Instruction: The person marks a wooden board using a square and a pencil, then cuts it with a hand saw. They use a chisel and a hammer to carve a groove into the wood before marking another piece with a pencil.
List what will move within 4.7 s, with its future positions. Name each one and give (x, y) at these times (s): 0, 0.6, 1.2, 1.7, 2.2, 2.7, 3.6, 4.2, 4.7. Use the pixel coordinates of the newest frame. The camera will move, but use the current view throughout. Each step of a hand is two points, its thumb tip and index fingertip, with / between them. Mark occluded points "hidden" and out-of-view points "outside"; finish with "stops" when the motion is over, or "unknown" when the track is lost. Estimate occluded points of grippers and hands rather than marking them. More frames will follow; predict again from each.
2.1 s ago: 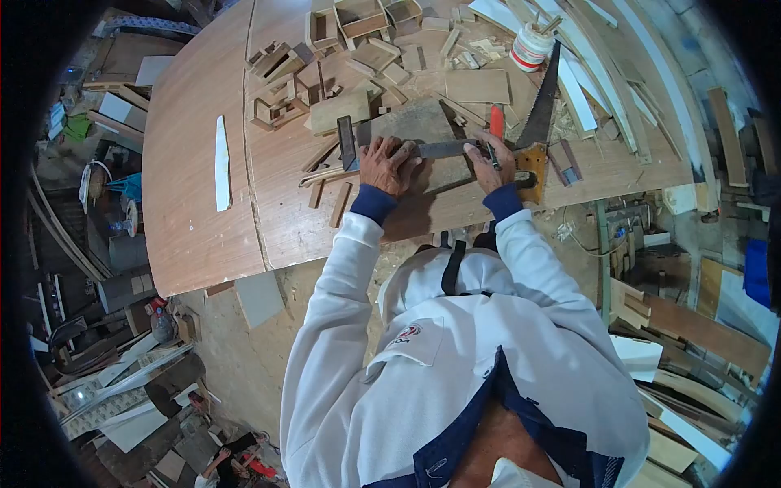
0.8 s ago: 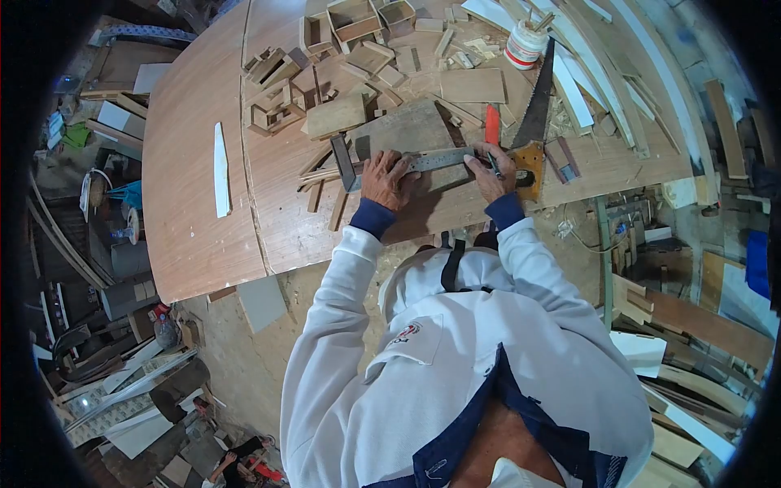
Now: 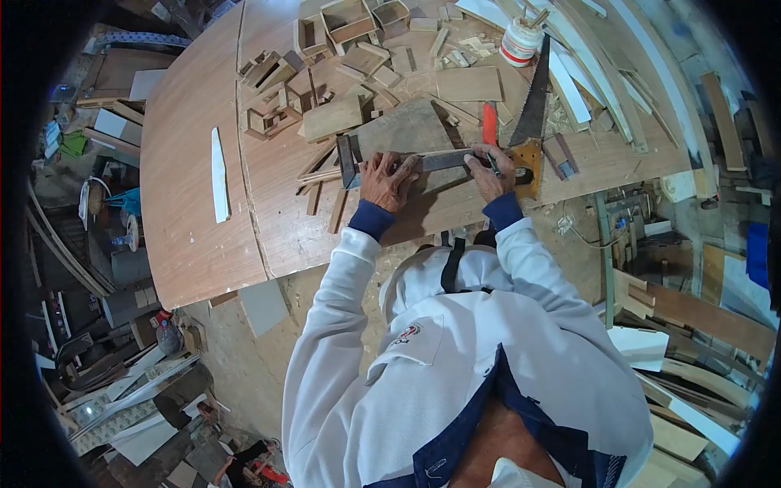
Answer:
dark pencil: (492, 163) (490, 167) (491, 167) (491, 168) (492, 168) (490, 168) (506, 166) (469, 140) (468, 140)
right hand: (470, 156)/(475, 149) (472, 157)/(470, 156) (473, 159)/(473, 157) (474, 160)/(473, 159) (473, 160)/(473, 159) (474, 161)/(475, 160) (489, 148)/(485, 147) (448, 143)/(446, 145) (447, 141)/(446, 144)

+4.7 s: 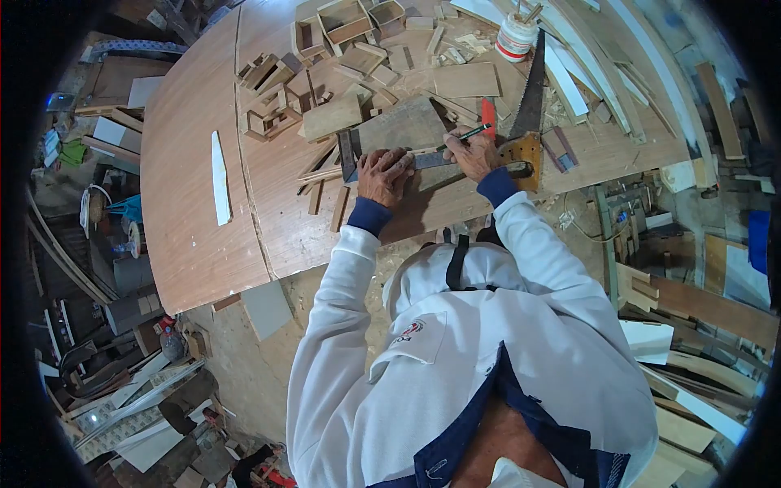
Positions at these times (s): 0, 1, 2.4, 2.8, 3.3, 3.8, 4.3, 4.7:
dark pencil: (467, 134) (497, 161) (483, 153) (484, 153) (485, 153) (521, 139) (470, 130) (463, 132)
bunch of long thin wooden strips: (412, 152) (418, 152) (396, 155) stops
left hand: (408, 172)/(413, 156) (410, 171)/(413, 156) (378, 174)/(377, 157) (397, 177)/(397, 154) (419, 182)/(416, 158) (419, 182)/(417, 157) unknown
right hand: (446, 137)/(446, 139) (480, 146)/(479, 139) (464, 147)/(469, 145) (466, 147)/(470, 147) (467, 146)/(471, 146) (508, 122)/(499, 118) (449, 133)/(452, 135) (441, 140)/(446, 141)

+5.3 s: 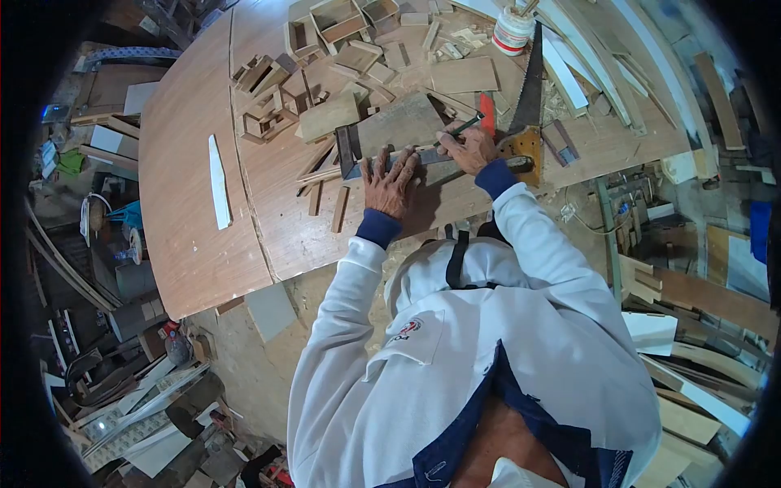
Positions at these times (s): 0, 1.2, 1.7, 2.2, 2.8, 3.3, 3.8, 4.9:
metal try square: (419, 157) hidden (419, 158) (420, 158) (414, 152) (385, 71) (436, 85) (428, 112)
dark pencil: (461, 128) (461, 127) (463, 127) (466, 162) (522, 168) (507, 177) (482, 214) (471, 169)
right hand: (440, 135)/(444, 140) (439, 135)/(443, 140) (439, 136)/(443, 140) (448, 143)/(451, 133) (510, 143)/(504, 139) (492, 148)/(483, 145) (461, 191)/(460, 183) (458, 149)/(460, 146)

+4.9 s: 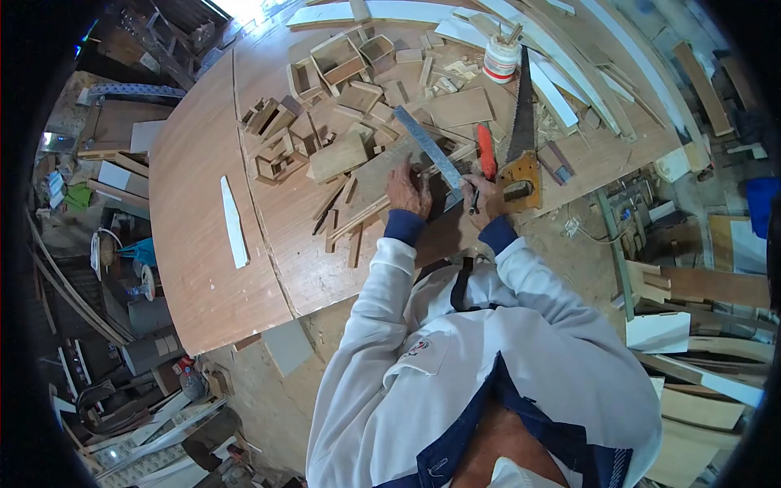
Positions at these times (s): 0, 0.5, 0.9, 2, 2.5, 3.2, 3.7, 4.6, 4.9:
metal try square: (431, 149) (426, 147) (422, 148) (412, 138) stops
dark pencil: (475, 199) (477, 201) (473, 200) (464, 187) (462, 185) (460, 184) (460, 182) (462, 179) (485, 168)
left hand: (426, 175)/(415, 155) (434, 176)/(434, 164) (430, 179)/(429, 162) (437, 197)/(429, 160) (434, 194)/(433, 163) stops
right hand: (461, 181)/(462, 177) (466, 194)/(463, 184) (462, 198)/(453, 193) (445, 189)/(443, 178) (443, 187)/(440, 175) (443, 186)/(439, 176) (443, 187)/(439, 177) (444, 185)/(440, 175) (467, 149)/(452, 154)

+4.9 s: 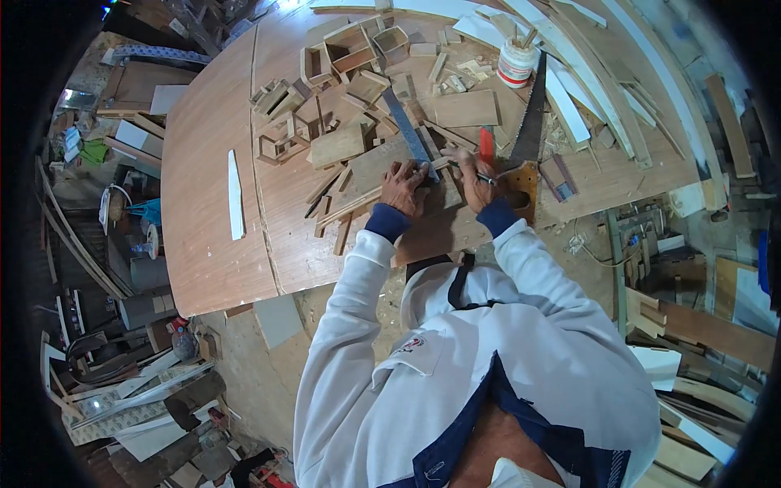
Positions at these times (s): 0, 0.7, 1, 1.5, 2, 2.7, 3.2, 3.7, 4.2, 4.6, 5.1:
metal try square: (409, 132) (408, 133) (408, 133) (407, 132) (406, 133) (405, 133) (404, 133) (410, 141) (366, 127) (348, 137) (334, 134)
dark pencil: (477, 174) (463, 174) (461, 175) (468, 176) (461, 178) (462, 178) (461, 180) (469, 184) (457, 173) (382, 152) (359, 161)
bunch of long thin wooden strips: (390, 188) (387, 190) (387, 191) (385, 194) (380, 195) stops
left hand: (423, 191)/(427, 167) (421, 194)/(428, 167) (421, 194)/(428, 167) (420, 194)/(428, 167) (421, 194)/(427, 166) (422, 193)/(427, 166) (423, 193)/(427, 166) (424, 192)/(417, 172) (376, 185)/(370, 167) (352, 181)/(347, 163) (338, 182)/(339, 166)
right hand: (459, 153)/(447, 156) (443, 164)/(443, 163) (444, 165)/(444, 163) (449, 165)/(451, 161) (443, 166)/(443, 162) (443, 165)/(442, 160) (442, 168)/(443, 165) (454, 180)/(454, 173) (447, 172)/(453, 172) (384, 165)/(400, 164) (354, 180)/(371, 174)

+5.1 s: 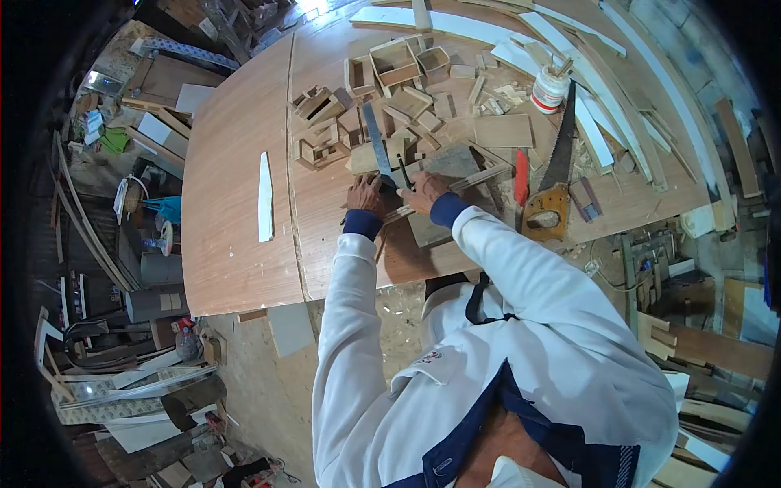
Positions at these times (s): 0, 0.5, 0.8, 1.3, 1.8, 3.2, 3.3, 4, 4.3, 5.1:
dark pencil: (404, 172) (393, 175) (392, 176) (389, 189) stops
hand saw with wooden handle: (558, 167) (558, 167) (558, 167) (558, 167) (558, 167) (570, 160) (582, 165) (521, 218) (515, 225) (522, 228)
left hand: (378, 192)/(379, 176) (385, 178)/(386, 180) (393, 191)/(389, 183) (388, 197)/(387, 187) (391, 194)/(385, 183) (430, 193)/(425, 177) (444, 196)/(440, 177) (460, 204)/(458, 180) (465, 206)/(460, 182) (464, 199)/(457, 179)
right hand: (398, 189)/(413, 186) (390, 198)/(400, 191) (398, 196)/(401, 190) (493, 181)/(491, 169) (552, 210)/(557, 203) (563, 212)/(573, 209) (569, 221)/(579, 218) (531, 289)/(539, 279) (525, 290)/(534, 280) (535, 301)/(546, 275)

